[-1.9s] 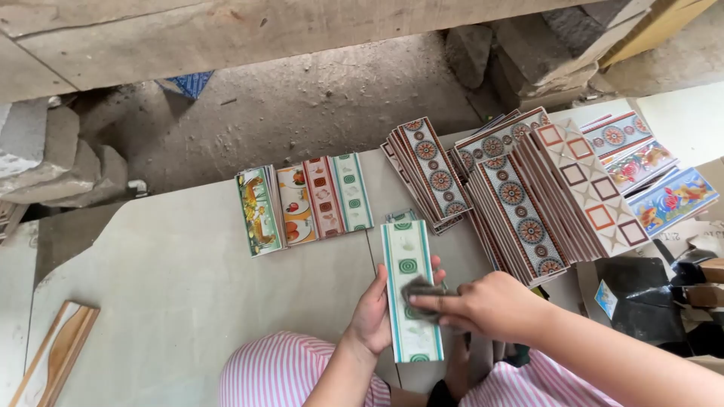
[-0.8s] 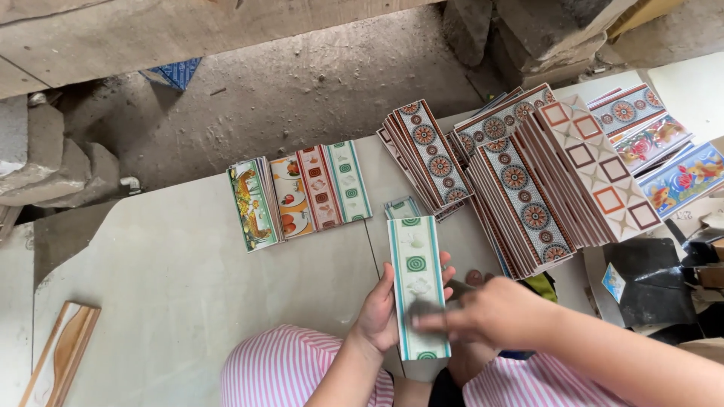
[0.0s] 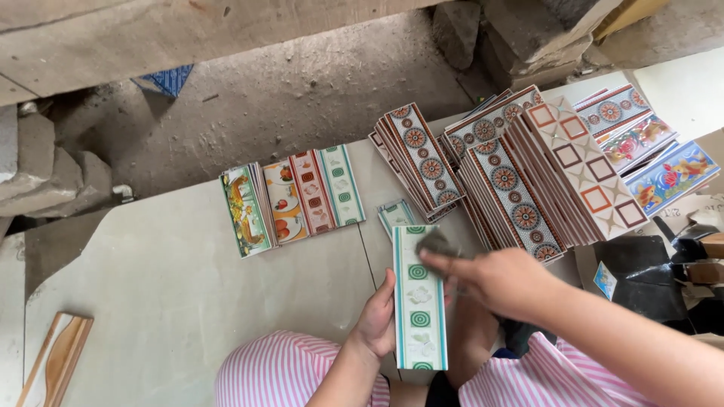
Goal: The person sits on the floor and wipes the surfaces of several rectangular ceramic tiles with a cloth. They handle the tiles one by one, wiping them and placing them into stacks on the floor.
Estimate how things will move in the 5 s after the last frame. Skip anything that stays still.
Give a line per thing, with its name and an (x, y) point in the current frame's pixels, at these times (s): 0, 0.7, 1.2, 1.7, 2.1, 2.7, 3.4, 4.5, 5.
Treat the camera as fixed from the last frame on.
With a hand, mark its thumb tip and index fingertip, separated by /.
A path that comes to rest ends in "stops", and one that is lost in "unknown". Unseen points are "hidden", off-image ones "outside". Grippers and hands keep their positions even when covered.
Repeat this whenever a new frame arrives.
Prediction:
green and white patterned tile: (420, 297) (416, 295) (420, 296) (421, 296) (422, 297) (425, 299) (430, 315) (420, 306) (398, 289)
gray-brown wiping cloth: (439, 249) (441, 306) (441, 311) (439, 245) (469, 288) (459, 268) (451, 299) (438, 249) (470, 254)
left hand: (391, 271)/(436, 267) (389, 268)/(434, 260) (392, 270)/(438, 262) (392, 272)/(439, 269) (393, 273)/(444, 265) (396, 274)/(445, 268) (411, 281)/(443, 279) (401, 283)/(435, 268) (369, 269)/(419, 256)
right hand: (460, 287)/(424, 257) (448, 345)/(411, 340) (452, 351)/(413, 347) (444, 279)/(429, 247) (424, 336)/(444, 327) (421, 350)/(434, 332) (415, 273)/(441, 255) (429, 253)/(453, 250) (463, 230)/(483, 229)

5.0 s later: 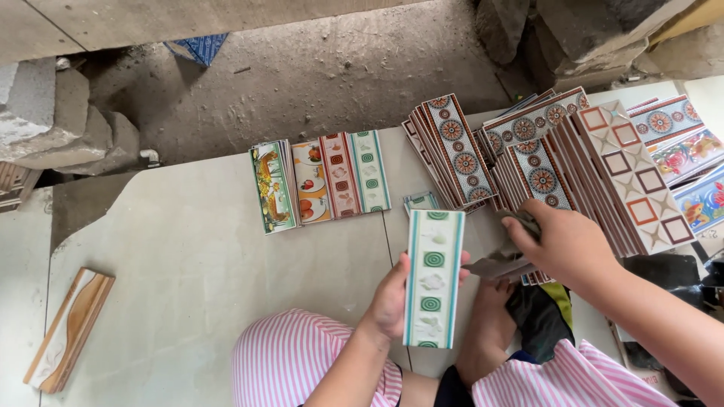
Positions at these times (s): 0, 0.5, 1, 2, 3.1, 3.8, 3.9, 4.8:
green and white patterned tile: (433, 278) (435, 281) (396, 258) (423, 271) (437, 277) (447, 302) (449, 301) (440, 279)
gray-brown wiping cloth: (509, 251) (476, 268) (451, 331) (453, 329) (452, 330) (473, 302) (470, 301) (472, 247)
left hand: (407, 255)/(456, 247) (409, 259)/(455, 252) (364, 237)/(411, 221) (395, 247)/(438, 234) (408, 265)/(436, 239) (436, 279)/(448, 246) (432, 278)/(447, 245) (410, 254)/(440, 242)
right hand: (506, 225)/(526, 227) (469, 257)/(484, 248) (448, 321)/(464, 317) (457, 347)/(454, 345) (426, 294)/(447, 284) (456, 230)/(476, 220) (453, 245)/(476, 241) (472, 202)/(464, 218)

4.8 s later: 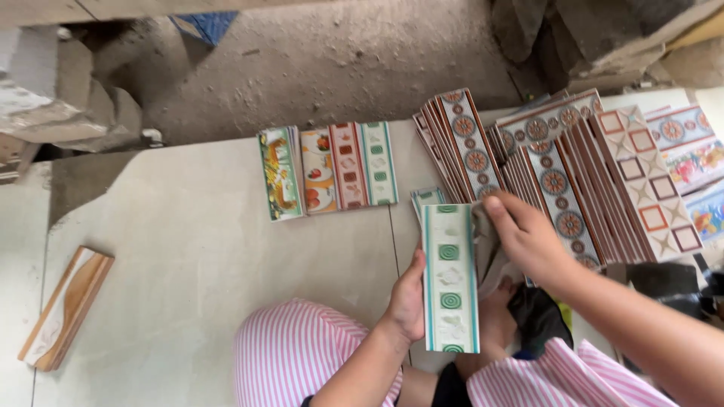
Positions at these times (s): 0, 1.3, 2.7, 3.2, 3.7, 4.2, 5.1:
green and white patterned tile: (450, 277) (378, 167) (378, 167) (375, 164) (374, 160) (379, 165) (379, 165)
green and white patterned tile: (429, 199) (429, 199) (429, 199) (429, 199) (429, 199) (429, 199) (438, 260)
gray-brown wiping cloth: (488, 246) (402, 227) (406, 239) (402, 241) (402, 241) (418, 243) (466, 314)
left hand: (423, 250)/(453, 240) (346, 215)/(352, 214) (346, 207)/(327, 202) (349, 209)/(331, 203) (351, 208)/(332, 204) (416, 226)/(397, 206) (403, 254)/(450, 245)
right hand: (491, 201)/(480, 216) (396, 204)/(401, 206) (407, 237)/(420, 197) (388, 212)/(399, 182) (386, 208)/(399, 176) (434, 239)/(459, 224) (461, 314)/(466, 248)

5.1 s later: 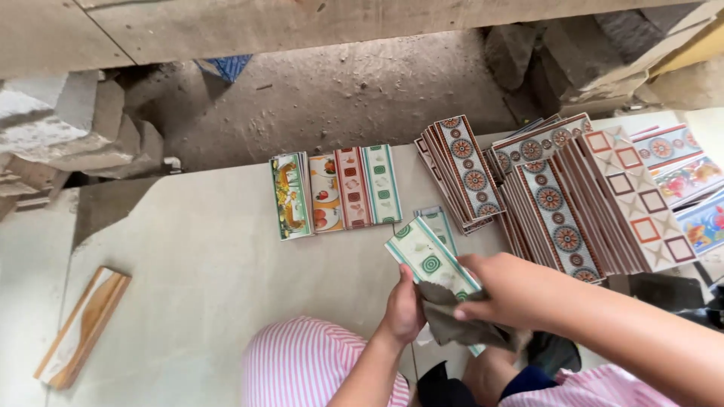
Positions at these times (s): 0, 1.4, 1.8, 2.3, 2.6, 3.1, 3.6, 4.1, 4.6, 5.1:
green and white patterned tile: (436, 269) (434, 295) (437, 298) (435, 295) (442, 303) (444, 315) (445, 328) (454, 324) (451, 317) (438, 296)
gray-brown wiping cloth: (464, 320) (481, 285) (457, 239) (483, 246) (454, 246) (418, 245) (414, 245) (445, 238) (505, 265) (470, 227)
left hand: (402, 264)/(448, 255) (398, 263)/(453, 272) (406, 267)/(454, 262) (403, 263)/(450, 257) (405, 261)/(439, 245) (408, 267)/(437, 255) (409, 272)/(439, 246) (431, 277)/(483, 311) (425, 271)/(484, 300) (408, 267)/(455, 269)
right hand: (459, 319)/(462, 257) (471, 261)/(471, 259) (462, 246)/(456, 234) (503, 221)/(490, 212) (484, 232)/(478, 207) (428, 330)/(432, 266) (426, 318)/(426, 249) (450, 265)/(441, 227) (507, 237)/(498, 239) (512, 229)/(517, 235)

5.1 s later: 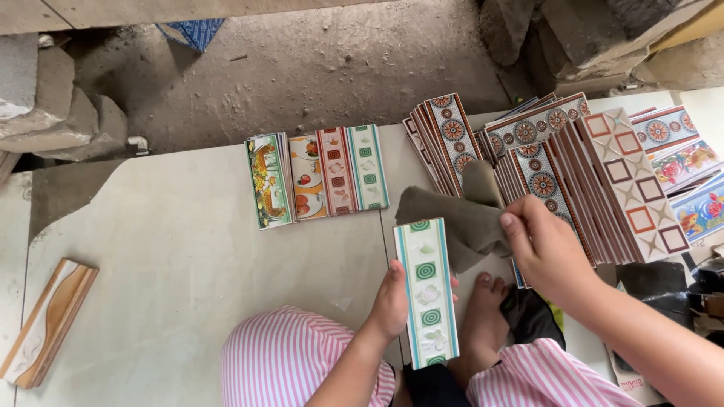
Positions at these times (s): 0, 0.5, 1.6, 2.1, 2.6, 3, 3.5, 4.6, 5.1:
green and white patterned tile: (427, 293) (411, 274) (391, 269) (383, 270) (378, 273) (414, 289) (392, 274) (437, 298) (448, 309)
gray-brown wiping cloth: (462, 218) (441, 312) (445, 321) (428, 290) (435, 258) (443, 277) (445, 287) (458, 275) (459, 296)
left hand: (394, 263)/(444, 263) (379, 259)/(390, 219) (339, 260)/(404, 243) (331, 269)/(388, 241) (320, 268)/(376, 239) (361, 276)/(397, 233) (340, 269)/(401, 250) (401, 269)/(453, 272) (418, 276)/(469, 290)
right hand: (507, 221)/(512, 227) (420, 342)/(420, 343) (421, 307)/(432, 296) (416, 339)/(411, 310) (447, 300)/(438, 287) (429, 280)/(421, 276) (449, 301)/(430, 293) (464, 275)/(444, 257) (460, 275)/(438, 249)

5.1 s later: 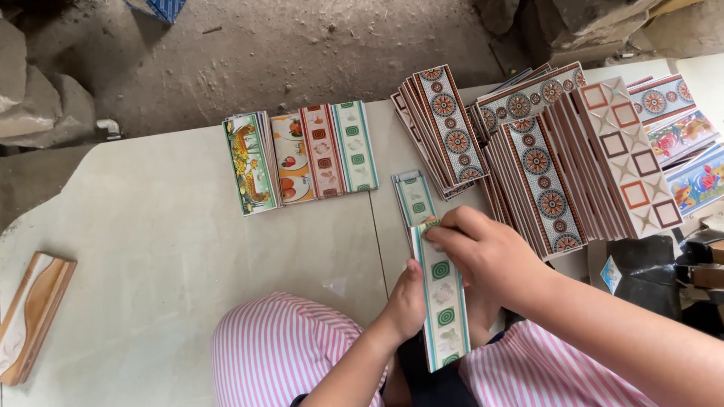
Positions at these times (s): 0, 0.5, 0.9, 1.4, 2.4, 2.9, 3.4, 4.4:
green and white patterned tile: (442, 294) (422, 271) (414, 272) (406, 267) (371, 257) (383, 259) (387, 264) (417, 277)
gray-brown wiping cloth: (453, 280) (454, 305) (455, 257) (479, 277) (449, 268) (440, 291) (445, 262) (463, 320)
left hand: (411, 262)/(464, 273) (381, 239)/(426, 235) (374, 246)/(429, 244) (363, 252)/(419, 245) (316, 258)/(360, 228) (329, 256)/(387, 234) (335, 262)/(393, 239) (369, 271)/(403, 240)
right hand: (454, 258)/(431, 232) (434, 269)/(424, 268) (434, 310)/(414, 297) (436, 322)/(417, 307) (435, 329)/(413, 313) (441, 312)/(421, 280) (435, 319)/(409, 301) (438, 281)/(425, 270)

